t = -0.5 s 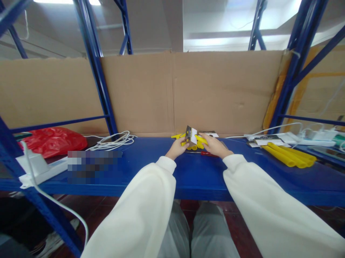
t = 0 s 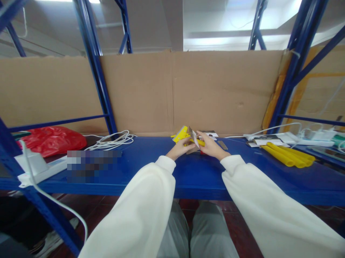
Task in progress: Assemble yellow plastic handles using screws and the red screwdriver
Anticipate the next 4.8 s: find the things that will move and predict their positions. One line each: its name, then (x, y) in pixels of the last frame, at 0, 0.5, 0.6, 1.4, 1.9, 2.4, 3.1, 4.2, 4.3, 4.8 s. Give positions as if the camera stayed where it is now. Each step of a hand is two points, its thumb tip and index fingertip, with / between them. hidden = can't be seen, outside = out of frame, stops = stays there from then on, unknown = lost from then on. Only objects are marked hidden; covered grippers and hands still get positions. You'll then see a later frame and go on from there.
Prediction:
yellow plastic scraper handle: (191, 138) (194, 140) (195, 140) (178, 135) (176, 136) (174, 136) (178, 147) (182, 148) stops
black and white packaging card: (194, 137) (196, 137) (194, 138) (192, 136) (191, 138) (196, 139) (216, 132) (207, 133) stops
left hand: (197, 145)/(197, 139) (192, 138)/(191, 135) (190, 136)/(189, 134) (183, 135)/(174, 128) (183, 137)/(171, 128) (182, 135)/(168, 129) (183, 140)/(180, 135) (189, 142)/(187, 138) stops
right hand: (197, 144)/(193, 131) (197, 139)/(197, 137) (198, 138)/(198, 137) (199, 138)/(202, 137) (199, 139)/(203, 138) (200, 136)/(203, 135) (218, 135)/(221, 132) (212, 135)/(213, 137) stops

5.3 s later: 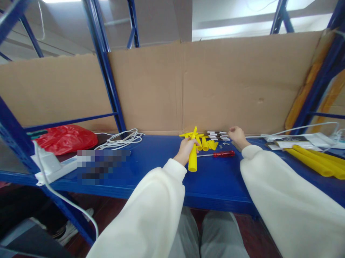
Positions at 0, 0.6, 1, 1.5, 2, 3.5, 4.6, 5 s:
yellow plastic scraper handle: (193, 151) (172, 152) (172, 153) (172, 152) (173, 151) (176, 155) stops
red screwdriver: (218, 155) (215, 156) (214, 156) (215, 147) (216, 146) (217, 145) (218, 149) (218, 149)
left hand: (199, 143)/(197, 139) (178, 146)/(178, 144) (178, 149)/(178, 147) (178, 147)/(178, 147) (179, 147)/(178, 146) (184, 147)/(183, 145) stops
right hand: (228, 134)/(226, 130) (218, 150)/(219, 152) (216, 156)/(217, 156) (218, 148)/(217, 146) (220, 147)/(218, 145) (222, 144)/(221, 143) (221, 148)/(221, 149) (220, 149)/(220, 147)

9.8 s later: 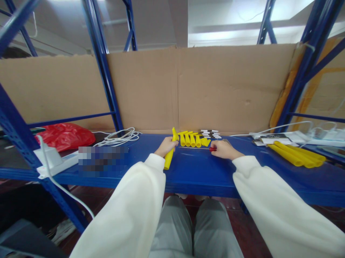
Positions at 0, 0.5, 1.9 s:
yellow plastic scraper handle: (171, 151) (174, 152) (178, 155)
red screwdriver: (208, 149) (202, 151) (194, 151)
left hand: (176, 144)/(177, 144) (181, 146)/(183, 145) (186, 151)/(186, 151)
right hand: (213, 151)/(211, 150) (202, 153)/(200, 153) (193, 142)/(191, 145)

